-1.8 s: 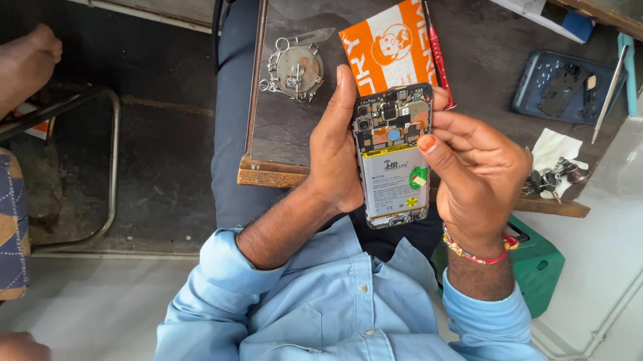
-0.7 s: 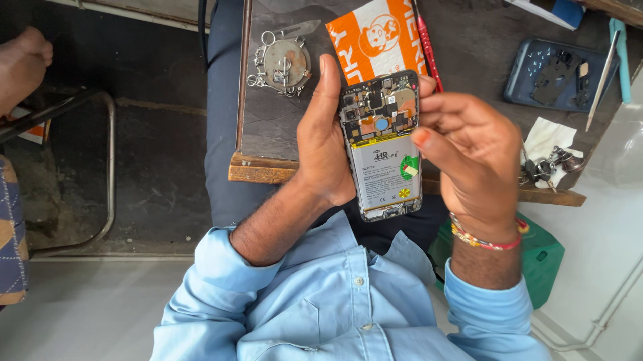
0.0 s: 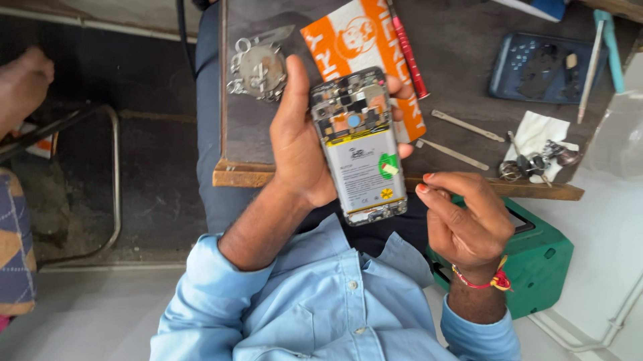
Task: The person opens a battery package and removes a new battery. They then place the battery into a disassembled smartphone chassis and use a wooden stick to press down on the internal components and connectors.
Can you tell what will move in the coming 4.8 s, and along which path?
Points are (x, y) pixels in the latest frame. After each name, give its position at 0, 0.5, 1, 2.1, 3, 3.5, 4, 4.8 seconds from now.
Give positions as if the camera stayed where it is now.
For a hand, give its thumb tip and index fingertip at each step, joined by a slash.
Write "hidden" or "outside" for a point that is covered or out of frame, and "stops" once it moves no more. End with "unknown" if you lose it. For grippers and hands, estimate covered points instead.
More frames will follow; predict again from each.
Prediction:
right hand: (432, 187)/(424, 186) (479, 179)/(485, 169) (433, 149)/(432, 143) (425, 168)/(422, 163) (424, 173)/(388, 163) (430, 160)/(426, 154) (439, 170)/(422, 162) (391, 171)/(389, 162)

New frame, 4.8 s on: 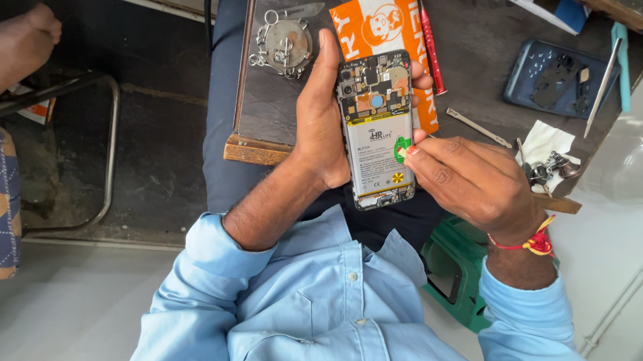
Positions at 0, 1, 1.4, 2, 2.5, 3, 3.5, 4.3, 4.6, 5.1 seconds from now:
small cream adhesive strip: (404, 152) (403, 150) (400, 148) (401, 147) (401, 149) (402, 147) (400, 147) (400, 143) (403, 139) (429, 127)
left hand: (314, 36)/(415, 65) (315, 34)/(412, 62) (319, 34)/(404, 50) (324, 37)/(407, 54) (327, 38)/(408, 57) (327, 39)/(410, 56) (331, 41)/(408, 59) (337, 40)/(413, 64) (331, 41)/(412, 63) (329, 40)/(409, 51)
right hand: (409, 161)/(410, 150) (412, 158)/(413, 148) (405, 159)/(413, 146) (407, 162)/(416, 146) (409, 155)/(417, 150) (411, 158)/(412, 146) (407, 152)/(417, 143) (405, 144)/(416, 134) (408, 136)/(417, 124) (435, 123)/(447, 115)

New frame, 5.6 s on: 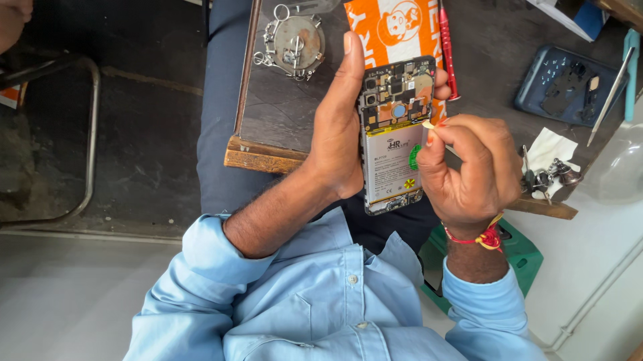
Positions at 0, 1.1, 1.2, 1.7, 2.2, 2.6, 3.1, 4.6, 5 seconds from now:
opened smartphone with battery: (396, 136) (398, 142) (401, 143) (402, 144) stops
left hand: (339, 42)/(422, 56) (418, 121)/(432, 99) (419, 127)/(434, 105) (416, 135)/(441, 103) (422, 133)/(440, 104) (422, 130)/(440, 105) (423, 128)/(438, 109) (426, 130)/(441, 109) (422, 135)/(444, 107)
right hand: (431, 124)/(445, 124) (454, 121)/(447, 122) (445, 121)/(446, 122) (439, 119)/(443, 122) (440, 119)/(442, 123) (442, 119)/(439, 122) (450, 125)/(440, 124) (450, 134)/(436, 131) (476, 137)/(445, 135)

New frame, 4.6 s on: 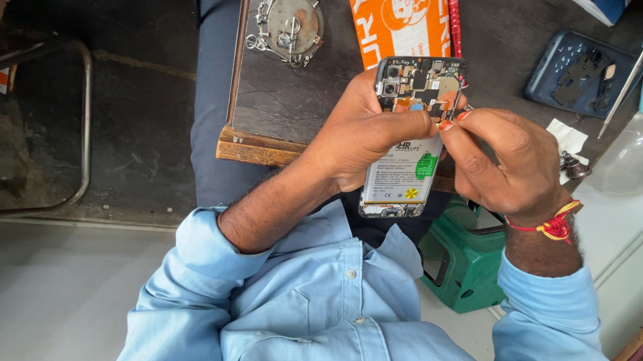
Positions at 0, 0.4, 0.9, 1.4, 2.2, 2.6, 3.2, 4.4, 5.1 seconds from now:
left hand: (434, 123)/(452, 100) (430, 128)/(455, 97) (428, 131)/(452, 102) (415, 140)/(455, 94) (411, 124)/(450, 92) (411, 84)/(449, 85) (407, 73)/(455, 86) (388, 36)/(459, 75) (383, 31)/(458, 70)
right hand: (460, 126)/(445, 123) (489, 130)/(455, 128) (476, 137)/(438, 124) (473, 150)/(448, 135) (482, 147)/(448, 138) (477, 144)/(430, 136) (489, 138)/(452, 133) (468, 159)/(464, 152) (467, 167)/(472, 162)

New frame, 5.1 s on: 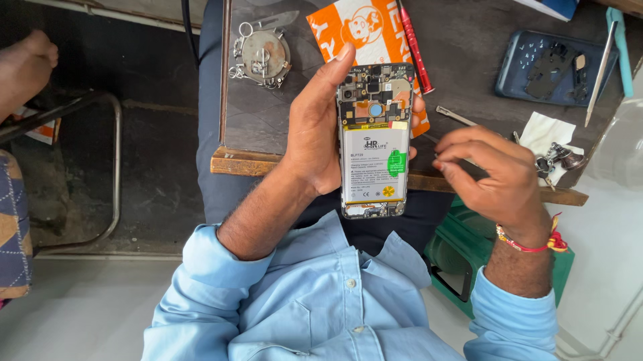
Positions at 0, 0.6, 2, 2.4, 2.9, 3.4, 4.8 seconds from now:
opened smartphone with battery: (375, 141) (377, 142) (372, 130) stops
small cream adhesive strip: (399, 125) (402, 126) (394, 114) stops
left hand: (336, 51)/(409, 75) (341, 53)/(410, 79) (330, 54)/(393, 76) (322, 51)/(391, 81) (320, 51)/(392, 75) (320, 48)/(392, 77) (301, 65)/(383, 78)
right hand: (443, 162)/(445, 156) (438, 159)/(438, 154) (410, 132)/(380, 115) (406, 132)/(376, 111) (407, 132)/(379, 118) (407, 127)/(377, 109) (407, 131)/(418, 105)

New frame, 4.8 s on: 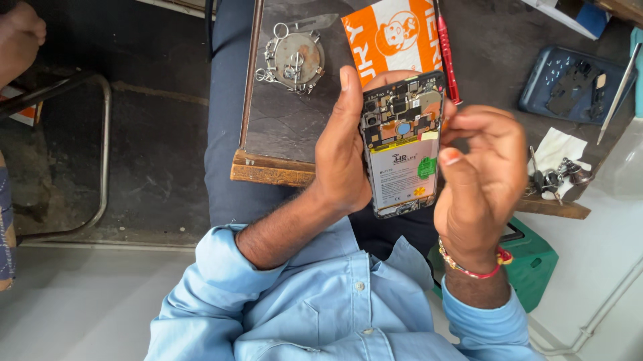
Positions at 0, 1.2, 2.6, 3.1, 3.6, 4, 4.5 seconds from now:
left hand: (336, 74)/(423, 96) (348, 79)/(422, 95) (335, 69)/(411, 89) (342, 73)/(414, 91) (345, 75)/(417, 93) (348, 78)/(414, 86) (353, 83)/(415, 92)
right hand: (442, 151)/(455, 127) (419, 135)/(405, 118) (432, 147)/(441, 134) (413, 142)/(416, 121) (410, 143)/(429, 116) (390, 146)/(411, 102) (396, 142)/(398, 107)

